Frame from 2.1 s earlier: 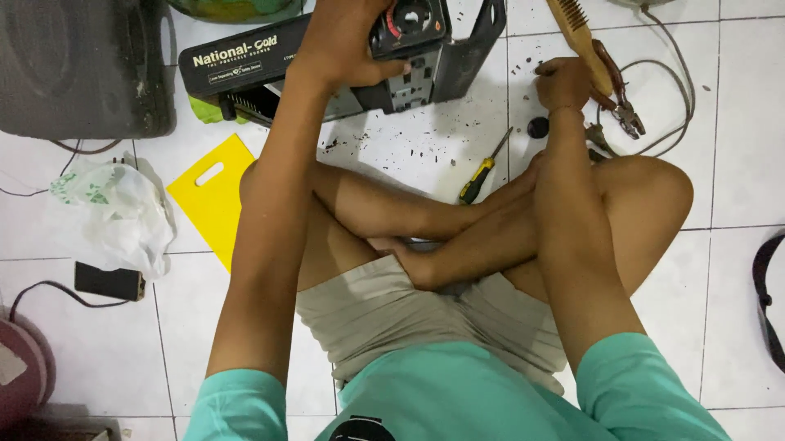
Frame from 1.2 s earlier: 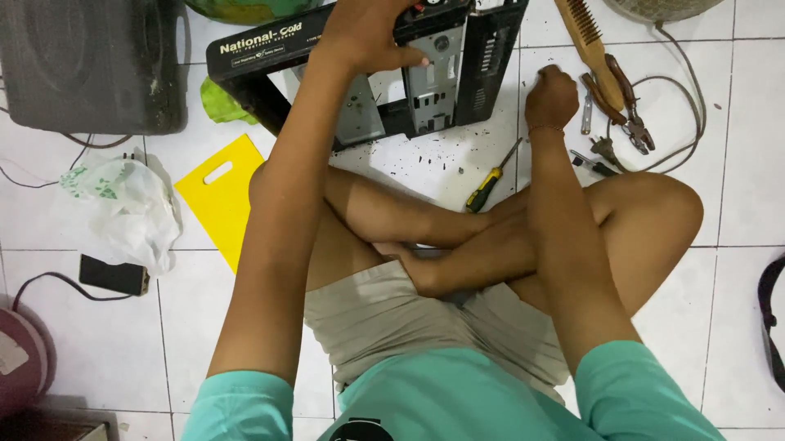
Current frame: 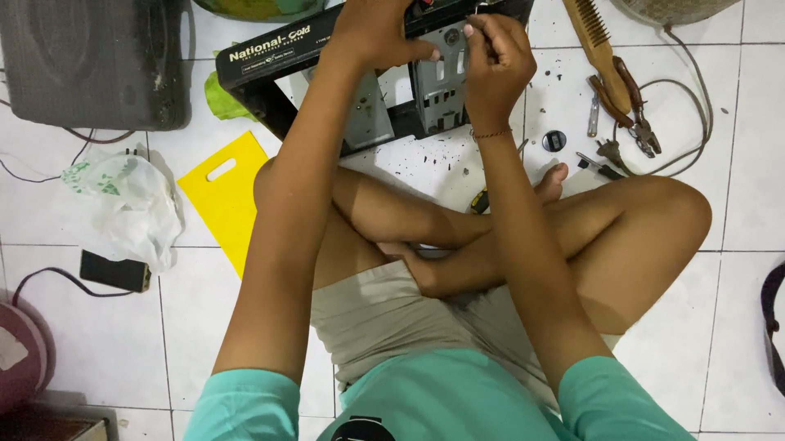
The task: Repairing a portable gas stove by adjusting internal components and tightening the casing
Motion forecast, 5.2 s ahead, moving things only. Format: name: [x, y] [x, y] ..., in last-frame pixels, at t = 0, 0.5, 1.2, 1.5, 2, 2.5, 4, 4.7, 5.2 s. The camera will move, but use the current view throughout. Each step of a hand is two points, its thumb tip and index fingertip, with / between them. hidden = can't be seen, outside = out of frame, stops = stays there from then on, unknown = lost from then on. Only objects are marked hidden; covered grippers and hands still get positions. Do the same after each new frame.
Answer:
black portable gas stove: [378, 71] [384, 79] [381, 104] [385, 117] [385, 121] [376, 101] [370, 104] stops
left hand: [431, 58]/[419, 7] [434, 57]/[428, 3] [414, 55]/[422, 9] [427, 66]/[431, 27] [429, 74]/[432, 31] [430, 67]/[424, 0] [417, 91]/[449, 18] [422, 83]/[447, 13] [419, 83]/[442, 15]
right hand: [469, 26]/[469, 17] [478, 29]/[479, 21] [482, 99]/[480, 92] [482, 116]/[482, 108] [478, 105]/[479, 97] [477, 96]/[478, 92] [489, 69]/[491, 66] [490, 65]/[491, 59] [499, 61]/[495, 50]

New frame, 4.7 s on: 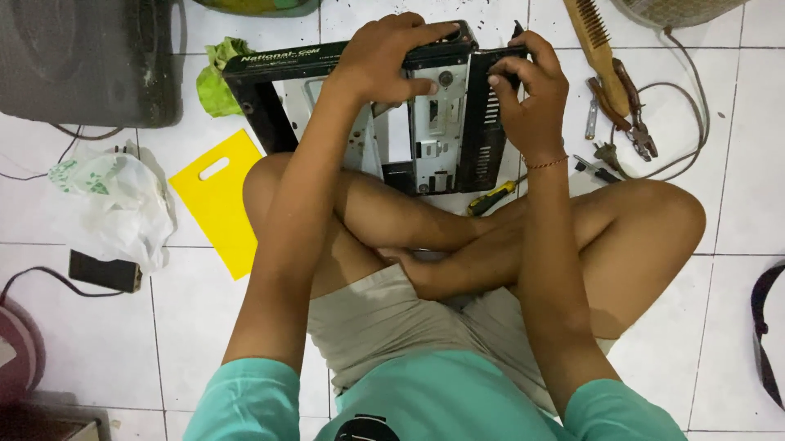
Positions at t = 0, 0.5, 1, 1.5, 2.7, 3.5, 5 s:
left hand: [426, 93]/[452, 27] [423, 93]/[447, 29] [416, 100]/[444, 23] [416, 105]/[448, 27] [423, 105]/[453, 25] [424, 104]/[454, 31] [430, 97]/[448, 28]
right hand: [493, 78]/[493, 73] [501, 75]/[498, 64] [478, 109]/[475, 94] [446, 125]/[446, 109] [466, 63]/[469, 56] [473, 65]/[473, 60] [468, 84]/[465, 73]

